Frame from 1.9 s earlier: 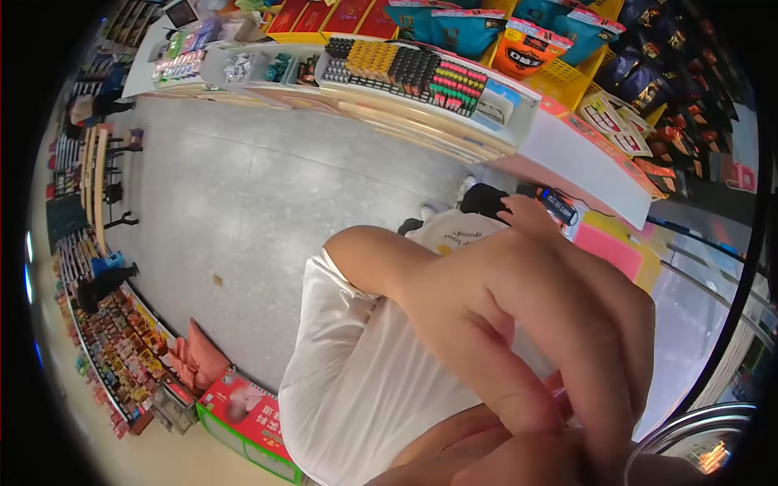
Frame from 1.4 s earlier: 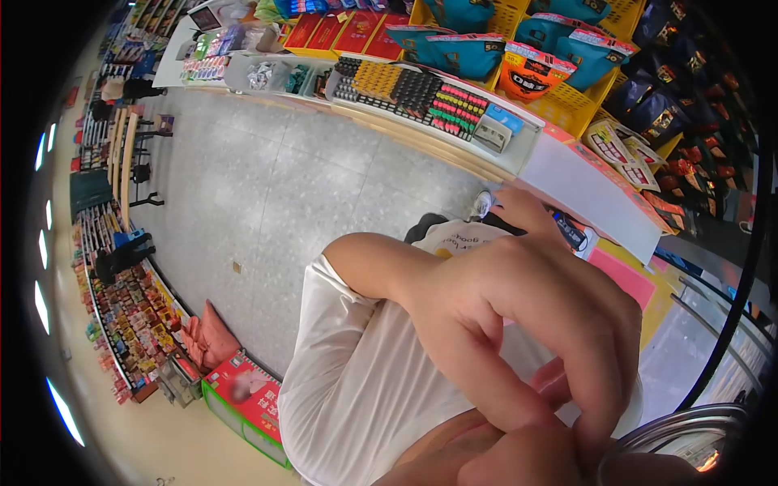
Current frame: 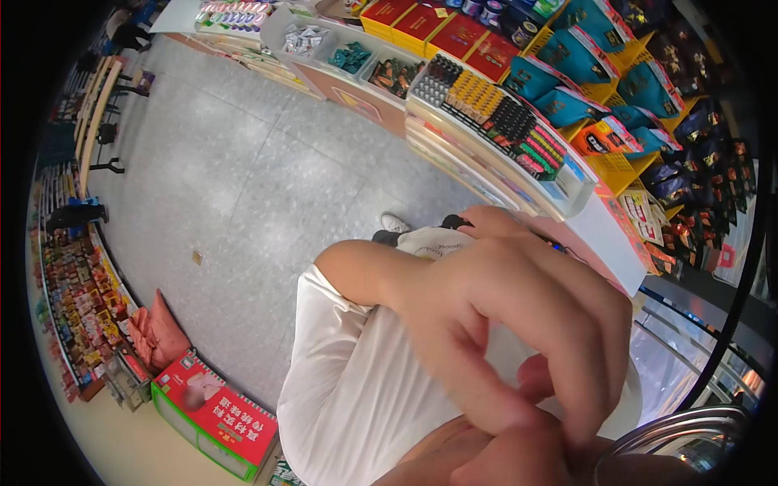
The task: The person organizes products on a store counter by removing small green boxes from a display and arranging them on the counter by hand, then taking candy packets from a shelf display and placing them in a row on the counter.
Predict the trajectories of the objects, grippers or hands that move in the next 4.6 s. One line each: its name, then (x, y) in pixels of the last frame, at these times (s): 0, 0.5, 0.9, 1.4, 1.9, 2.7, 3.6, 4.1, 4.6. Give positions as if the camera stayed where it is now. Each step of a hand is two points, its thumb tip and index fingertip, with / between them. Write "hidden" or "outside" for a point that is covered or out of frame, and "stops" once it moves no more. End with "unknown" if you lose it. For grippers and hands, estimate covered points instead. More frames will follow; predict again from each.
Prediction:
left hand: (533, 438)/(557, 435) (277, 197)/(286, 209) (347, 106)/(350, 111) (294, 152)/(294, 164) (293, 94)/(294, 98) (276, 118)/(283, 119) (258, 127)/(262, 127) (286, 99)/(286, 101) (297, 62)/(302, 66)
right hand: (460, 230)/(463, 223) (385, 212)/(393, 208) (382, 160)/(389, 156) (383, 114)/(388, 114) (340, 100)/(342, 107) (333, 142)/(334, 146) (345, 182)/(347, 185) (348, 177)/(349, 175) (330, 97)/(332, 99)

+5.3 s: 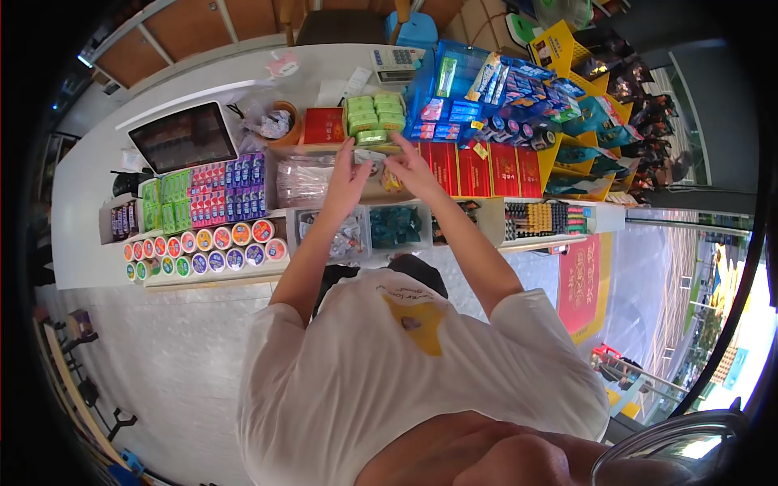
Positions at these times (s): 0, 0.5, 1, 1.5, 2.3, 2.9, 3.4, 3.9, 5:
small green tin: (371, 137) (408, 150) (437, 175) hidden hidden (438, 175) stops
small green tin: hidden hidden hidden (392, 129) (407, 148) (480, 195) (455, 178) stops
small green tin: hidden hidden hidden hidden hidden hidden hidden (366, 125) (406, 142)
left hand: (369, 161)/(354, 139) (408, 172)/(397, 143) (444, 184)/(431, 169) (385, 170)/(379, 156) (392, 177)/(392, 151) (460, 212)/(470, 190) (442, 204)/(449, 182) (417, 206)/(420, 189) (397, 182)/(393, 141)
right hand: (386, 163)/(394, 134) (420, 176)/(429, 143) (449, 181)/(455, 170) (411, 161)/(411, 136) (419, 159)/(420, 141) (490, 185)/(494, 180) (464, 165)/(465, 158) (458, 172)/(457, 161) (413, 169)/(423, 143)

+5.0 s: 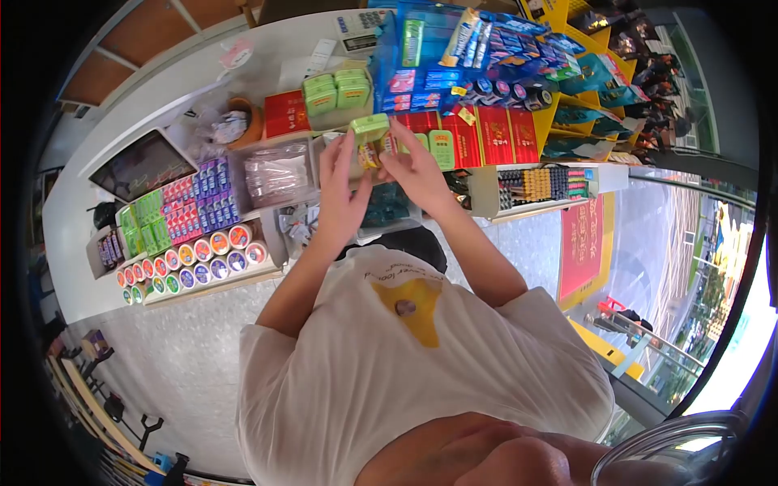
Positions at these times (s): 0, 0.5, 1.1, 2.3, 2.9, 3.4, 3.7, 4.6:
small green tin: (370, 128) (486, 146) (471, 152) (463, 149) stops
small green tin: hidden hidden (364, 93) (344, 100) (403, 194) (479, 182) (486, 154) (484, 150)
left hand: (365, 175)/(353, 131) (478, 180)/(478, 137) (471, 190)/(470, 166) (339, 217)/(340, 198) (387, 212)/(385, 200) (467, 203)/(467, 204) (476, 202)/(476, 200) (349, 172)/(347, 156)
right hand: (382, 158)/(393, 122) (486, 162)/(491, 141) (474, 160)/(480, 146) (363, 113)/(358, 91) (422, 191)/(418, 171) (484, 187)/(485, 172) (495, 158)/(499, 146) (382, 144)/(379, 119)

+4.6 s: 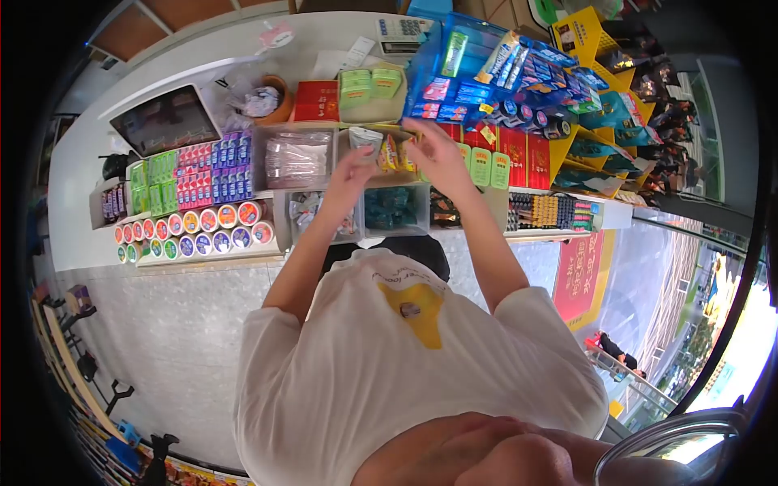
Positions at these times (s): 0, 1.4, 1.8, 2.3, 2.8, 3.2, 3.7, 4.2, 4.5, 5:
small green tin: (500, 170) (500, 170) (500, 170) (500, 170) (489, 171) (484, 165) stops
small green tin: (355, 96) (447, 168) (452, 158) (452, 160) (451, 157) (444, 156) (434, 162) (392, 166) (415, 168) (472, 167)
left hand: (371, 168)/(371, 153) (444, 190)/(449, 159) (460, 185)/(468, 155) (499, 209)/(501, 182) (473, 200)/(479, 180) (441, 196)/(454, 170) (424, 197)/(431, 162) (387, 195)/(388, 167) (408, 196)/(413, 167) (476, 187)/(483, 161)
right hand: (410, 145)/(411, 121) (462, 161)/(469, 155) (490, 160)/(495, 146) (510, 178)/(516, 169) (501, 180)/(507, 171) (491, 179)/(501, 168) (433, 184)/(446, 164) (399, 194)/(407, 169) (421, 194)/(431, 171) (487, 178)/(501, 161)

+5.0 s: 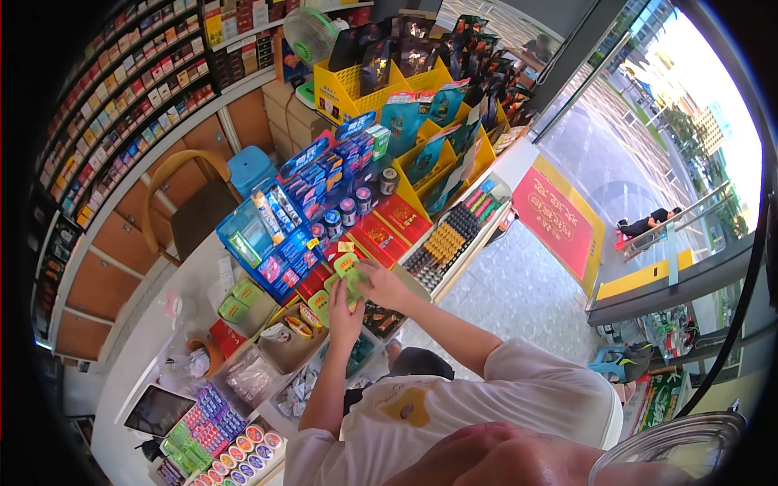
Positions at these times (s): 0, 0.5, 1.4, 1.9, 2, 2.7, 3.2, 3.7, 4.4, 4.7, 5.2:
small green tin: (320, 305) (320, 305) (326, 351) (243, 314) (244, 315) (241, 314) (241, 314) (241, 314) (241, 314) hidden hidden
small green tin: (353, 283) (355, 274) (355, 272) (355, 272) (355, 272) (355, 272) (355, 274) (341, 283) (285, 337) (241, 315) (251, 305)
left hand: (358, 300)/(344, 279) (347, 307)/(322, 284) (334, 365)/(306, 334) (286, 401)/(265, 385) (287, 408)/(270, 395) (323, 377)/(320, 365) (364, 302)/(345, 286) (347, 309)/(340, 298) (290, 358)/(278, 349) (277, 381)/(266, 370) (290, 396)/(284, 386)
right hand: (358, 287)/(356, 264) (367, 284)/(359, 257) (319, 345)/(317, 333) (248, 324)/(240, 309) (247, 322)/(239, 308) (326, 325)/(319, 319) (373, 285)/(369, 267) (358, 291)/(356, 278) (283, 336)/(272, 321) (249, 320)/(235, 312) (254, 296)/(252, 292)

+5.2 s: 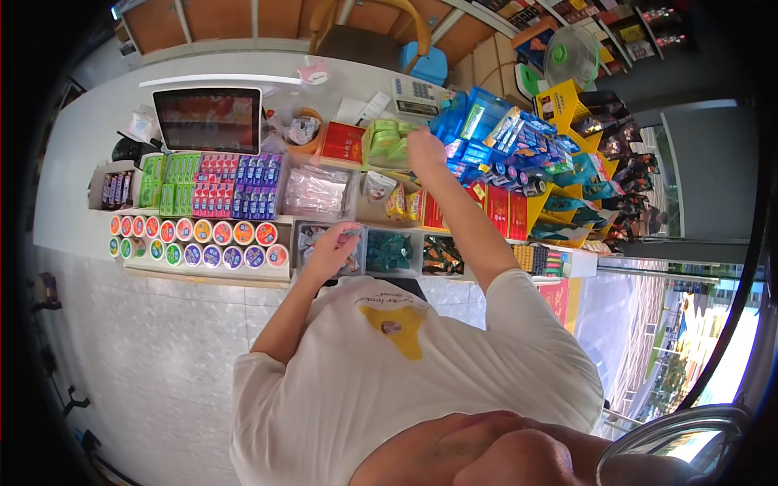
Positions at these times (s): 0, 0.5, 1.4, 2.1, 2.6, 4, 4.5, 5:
small green tin: (472, 214) (472, 214) (472, 214) (466, 215) (443, 223) (385, 153) stops
left hand: (356, 239)/(358, 227) (367, 241)/(369, 231) (396, 256)/(399, 249) (473, 236)/(467, 213) (442, 233)/(439, 207) (397, 258)/(401, 252) (473, 235)/(471, 218) (469, 244)/(476, 224)
right hand: (417, 148)/(416, 143) (414, 144)/(413, 140) (466, 227)/(467, 223) (480, 223)/(488, 210) (458, 229)/(464, 204) (460, 235)/(462, 225) (476, 227)/(484, 219) (479, 221)/(479, 220)

